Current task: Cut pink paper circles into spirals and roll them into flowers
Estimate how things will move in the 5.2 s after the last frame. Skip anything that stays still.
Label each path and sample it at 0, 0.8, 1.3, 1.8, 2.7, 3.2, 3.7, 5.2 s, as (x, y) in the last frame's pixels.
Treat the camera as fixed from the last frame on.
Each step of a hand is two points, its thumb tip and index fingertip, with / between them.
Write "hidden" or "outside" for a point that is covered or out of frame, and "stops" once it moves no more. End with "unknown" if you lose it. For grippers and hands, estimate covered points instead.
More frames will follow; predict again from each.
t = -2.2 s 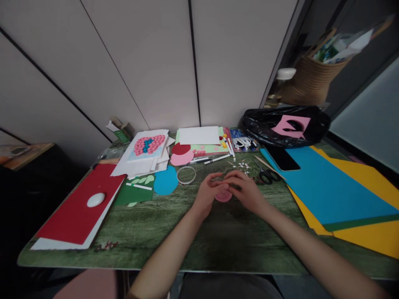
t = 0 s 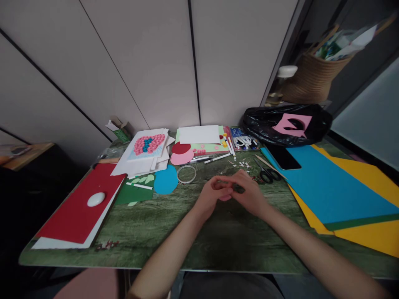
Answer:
left hand: (234, 190)/(230, 182) (229, 189)/(226, 178) (231, 188)/(228, 180) (233, 189)/(229, 181) (225, 183)/(226, 177) (229, 187)/(226, 177) (229, 187)/(226, 178) (234, 192)/(232, 182)

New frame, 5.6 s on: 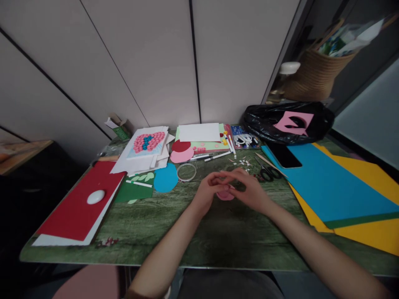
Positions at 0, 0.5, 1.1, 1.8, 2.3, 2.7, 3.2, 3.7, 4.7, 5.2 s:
pink paper spiral: (225, 194) (226, 195) (227, 195) (226, 195) (227, 197) (227, 197) (225, 196) (229, 195) (240, 203) (225, 198)
left hand: (229, 189)/(227, 178) (232, 188)/(230, 179) (234, 189)/(231, 182) (230, 186)/(225, 175) (232, 191)/(228, 179) (236, 191)/(232, 181) (230, 186)/(226, 176) (234, 191)/(230, 177) (235, 189)/(230, 179) (222, 157)/(215, 153)
right hand: (229, 186)/(219, 173) (228, 187)/(219, 174) (231, 186)/(219, 178) (228, 185)/(220, 174) (227, 189)/(217, 175) (228, 187)/(219, 174) (229, 186)/(220, 171) (230, 186)/(221, 171) (228, 187)/(221, 172) (245, 169)/(243, 156)

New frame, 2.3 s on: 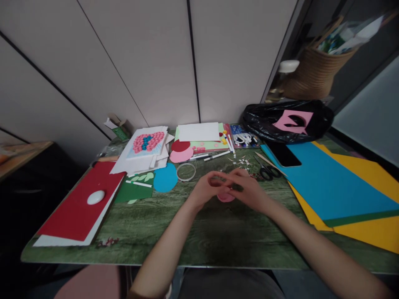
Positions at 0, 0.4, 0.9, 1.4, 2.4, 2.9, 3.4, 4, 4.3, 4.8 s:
pink paper spiral: (226, 196) (226, 197) (224, 195) (228, 195) (239, 202) (224, 197) (207, 163) (226, 198) (251, 199) (254, 203)
left hand: (230, 190)/(227, 178) (235, 190)/(231, 181) (229, 185)/(225, 175) (233, 190)/(229, 176) (234, 188)/(229, 178) (220, 157)/(213, 153) (201, 144)/(205, 139) (225, 137)/(212, 131) (227, 140)/(212, 131) (245, 147)/(236, 132)
right hand: (226, 189)/(216, 174) (227, 186)/(218, 174) (228, 185)/(219, 171) (229, 186)/(220, 171) (227, 186)/(220, 172) (243, 169)/(242, 155) (250, 161)/(247, 155) (251, 170)/(248, 159) (276, 145)/(286, 119) (247, 143)/(233, 127)

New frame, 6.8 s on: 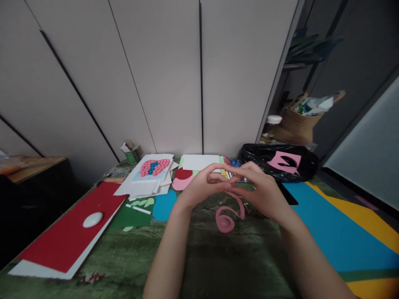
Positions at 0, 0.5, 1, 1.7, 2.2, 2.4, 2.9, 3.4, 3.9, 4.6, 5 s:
pink paper spiral: (229, 215) (224, 212) (221, 204) (230, 207) (231, 212) (221, 204) (229, 204) (227, 212) (224, 210) (225, 219) (225, 208)
left hand: (231, 186)/(231, 169) (239, 190)/(237, 173) (232, 185)/(229, 166) (228, 179)/(231, 168) (239, 190)/(235, 171) (233, 183)/(229, 167) (229, 182)/(227, 167) (226, 174)/(230, 167) (236, 187)/(234, 170) (231, 203)/(234, 180) (233, 180)/(232, 166)
right hand: (230, 186)/(223, 168) (233, 183)/(221, 171) (232, 186)/(223, 171) (230, 188)/(222, 172) (231, 182)/(216, 178) (231, 182)/(222, 173) (228, 183)/(214, 173) (228, 181)/(221, 167) (230, 180)/(220, 170) (225, 198)/(211, 187) (232, 181)/(223, 165)

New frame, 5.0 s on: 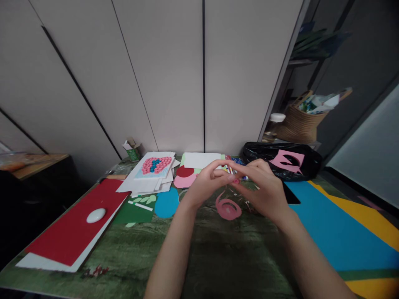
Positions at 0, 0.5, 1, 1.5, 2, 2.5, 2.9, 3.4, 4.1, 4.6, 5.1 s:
pink paper spiral: (228, 206) (232, 195) (228, 199) (236, 205) (232, 199) (230, 198) (236, 194) (241, 204) (226, 202) (233, 187) (231, 193)
left hand: (236, 178)/(236, 164) (239, 183)/(235, 166) (232, 182)/(229, 163) (234, 178)/(233, 162) (244, 187)/(241, 170) (237, 182)/(232, 162) (235, 179)/(235, 166) (246, 187)/(243, 171) (234, 191)/(234, 170) (241, 178)/(236, 161) (240, 179)/(236, 163)
right hand: (236, 179)/(227, 163) (233, 179)/(223, 167) (235, 181)/(224, 166) (235, 179)/(226, 162) (236, 180)/(224, 166) (234, 181)/(228, 165) (233, 181)/(226, 164) (239, 179)/(224, 166) (231, 187)/(219, 173) (239, 175)/(234, 159) (239, 177)/(234, 161)

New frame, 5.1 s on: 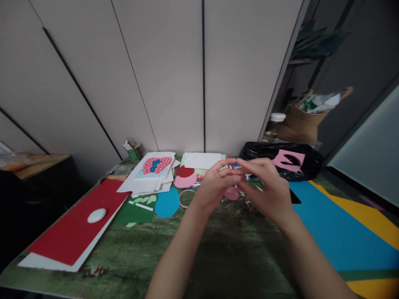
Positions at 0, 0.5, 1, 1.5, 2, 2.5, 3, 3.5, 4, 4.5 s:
pink paper spiral: (233, 192) (230, 206) (239, 188) (233, 196) (232, 210) (236, 188) (235, 210) (236, 189) (232, 195) (229, 212)
left hand: (242, 178)/(237, 162) (236, 201)/(243, 174) (246, 176)/(239, 161) (242, 188)/(240, 164) (242, 205)/(247, 175) (245, 176)/(238, 162) (243, 206)/(246, 173) (241, 177)/(238, 161) (240, 182)/(239, 162) (239, 209)/(246, 177)
right hand: (241, 177)/(236, 160) (234, 193)/(219, 180) (244, 173)/(243, 163) (242, 181)/(232, 174) (237, 197)/(222, 183) (243, 174)/(239, 159) (238, 197)/(222, 183) (241, 174)/(239, 159) (238, 181)/(233, 172) (236, 201)/(220, 187)

